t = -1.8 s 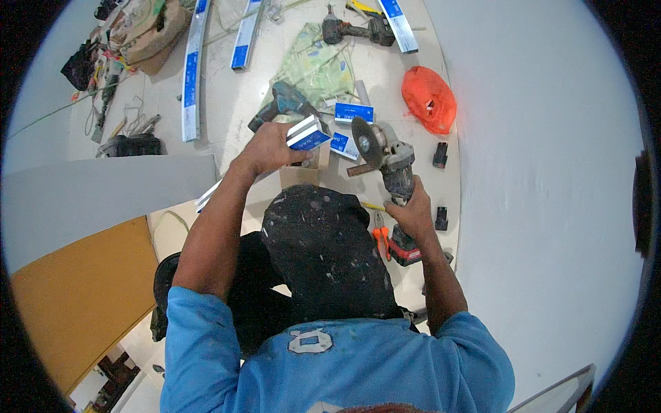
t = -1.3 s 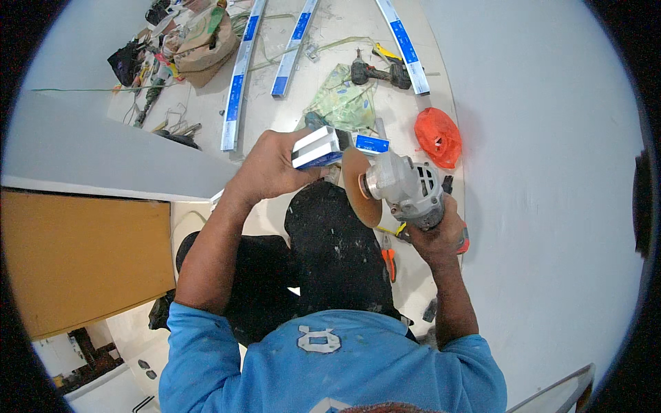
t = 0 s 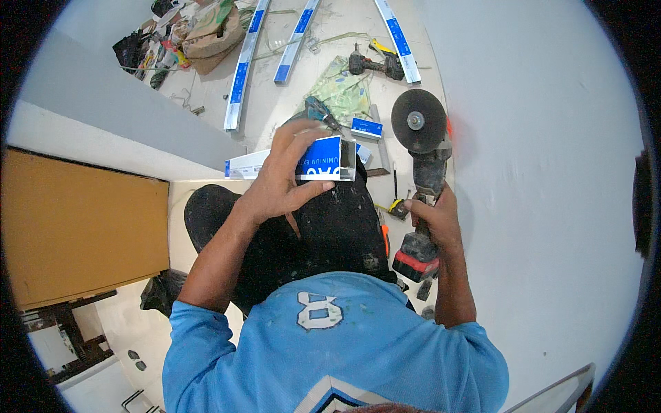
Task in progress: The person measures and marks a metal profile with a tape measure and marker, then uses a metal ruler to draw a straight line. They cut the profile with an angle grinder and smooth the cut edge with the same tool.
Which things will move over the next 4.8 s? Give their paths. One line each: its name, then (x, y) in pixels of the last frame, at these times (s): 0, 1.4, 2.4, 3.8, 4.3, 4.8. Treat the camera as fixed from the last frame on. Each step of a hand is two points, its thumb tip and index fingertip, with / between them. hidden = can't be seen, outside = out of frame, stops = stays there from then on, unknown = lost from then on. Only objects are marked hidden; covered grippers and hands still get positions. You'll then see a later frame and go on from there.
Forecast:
aluminium profile with blue label: (310, 160) (304, 178) stops
cordless angle grinder: (429, 176) (411, 204) (395, 191) (389, 196) (411, 191) (403, 194)
left hand: (331, 189)/(320, 131) (321, 185)/(301, 151) (322, 179)/(304, 148) (326, 183)/(302, 150) stops
right hand: (406, 202)/(420, 188) (391, 253)/(401, 206) (378, 240)/(391, 196) (371, 240)/(389, 200) (385, 238)/(400, 197) (381, 240)/(396, 197)

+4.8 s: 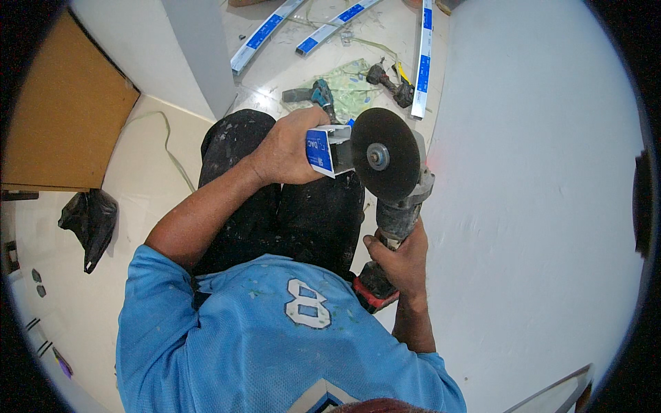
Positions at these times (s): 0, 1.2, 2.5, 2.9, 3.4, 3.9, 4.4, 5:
aluminium profile with blue label: (322, 150) (325, 153) (333, 166) stops
cordless angle grinder: (400, 206) (404, 210) (391, 233) (390, 230) (388, 230) (386, 231) (386, 236) (389, 231)
left hand: (333, 165)/(328, 125) (333, 166)/(329, 127) (338, 183)/(329, 153) (339, 181)/(330, 150) (340, 179)/(332, 150) (339, 180)/(333, 153) (333, 179)/(331, 152) (338, 181)/(332, 152)
right hand: (366, 240)/(389, 206) (372, 239)/(397, 206) (371, 245)/(401, 235) (370, 240)/(398, 231) (367, 234)/(396, 229) (365, 231)/(391, 227) (365, 234)/(389, 229) (371, 233)/(395, 227)

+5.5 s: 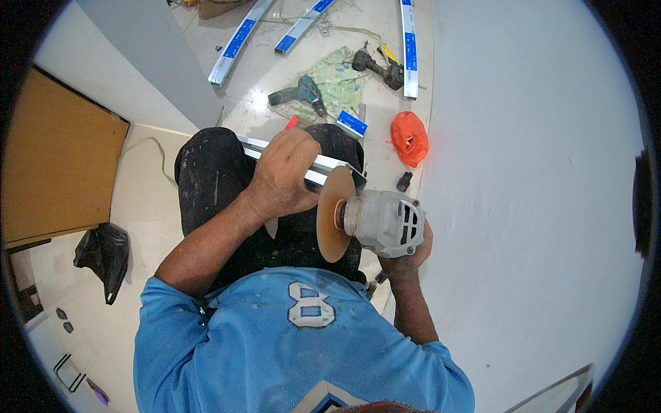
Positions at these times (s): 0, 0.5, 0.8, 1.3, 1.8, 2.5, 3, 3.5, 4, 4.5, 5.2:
cordless angle grinder: (393, 223) (394, 223) (392, 223) (396, 222) (399, 219) (422, 228) (407, 229) (405, 228) (402, 228) stops
right hand: (375, 227)/(400, 220) (375, 226)/(400, 223) (375, 225)/(399, 222) (373, 230)/(400, 224) (372, 230)/(403, 218) (378, 243)/(410, 216) (390, 243)/(418, 220) (392, 242)/(418, 222) (390, 236)/(414, 224) (385, 236)/(412, 222) (384, 235)/(413, 216)

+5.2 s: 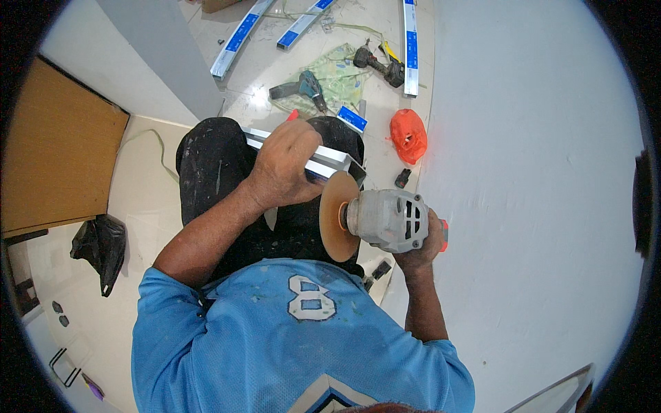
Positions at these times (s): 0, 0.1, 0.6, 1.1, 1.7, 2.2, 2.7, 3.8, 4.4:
cordless angle grinder: (397, 220) (397, 220) (396, 218) (393, 219) (404, 212) (396, 218) (393, 217) (431, 212) (446, 200)
right hand: (382, 229)/(411, 210) (382, 228)/(412, 210) (382, 224)/(407, 213) (380, 226)/(406, 212) (384, 223)/(409, 213) (383, 226)/(408, 212) (380, 223)/(406, 211) (386, 227)/(412, 206) (405, 230)/(431, 207)

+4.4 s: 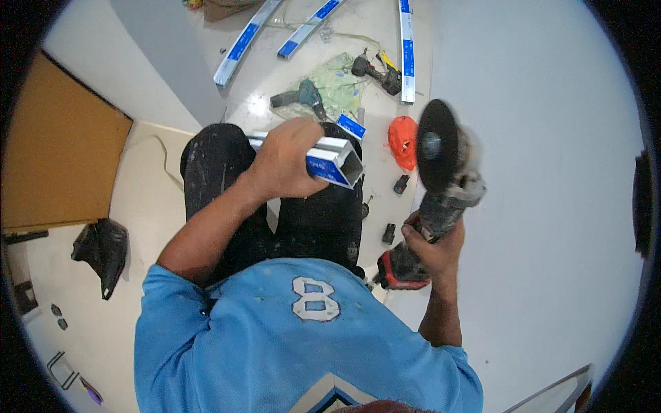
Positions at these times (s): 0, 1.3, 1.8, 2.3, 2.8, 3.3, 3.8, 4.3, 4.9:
aluminium profile with blue label: (324, 160) (315, 151) stops
cordless angle grinder: (442, 199) (406, 176) (406, 177) (405, 177) stops
right hand: (403, 229)/(427, 206) (407, 204)/(430, 184) (406, 201)/(429, 183) (402, 199)/(428, 180) (403, 198)/(428, 179) stops

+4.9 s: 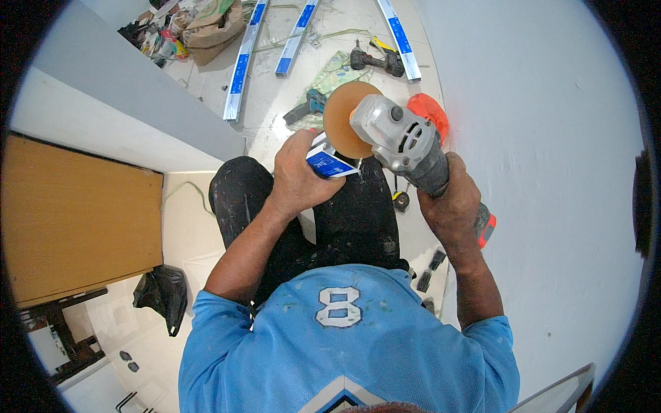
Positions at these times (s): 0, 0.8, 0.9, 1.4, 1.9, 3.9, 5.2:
aluminium profile with blue label: (321, 158) (330, 172) (330, 176) (324, 181) (323, 180) (312, 174) (321, 174)
cordless angle grinder: (417, 159) (451, 192) (448, 187) (426, 194) (428, 194) (444, 167) (411, 194)
left hand: (340, 170)/(322, 140) (339, 181)/(324, 158) (338, 182)/(323, 159) (338, 188)/(322, 164) (337, 187)/(321, 163) (319, 178)/(306, 148) (336, 177)/(314, 152)
right hand: (422, 181)/(440, 154) (451, 240)/(438, 195) (448, 238)/(432, 191) (430, 236)/(413, 190) (431, 234)/(414, 192) (422, 208)/(437, 175) (390, 224)/(417, 199)

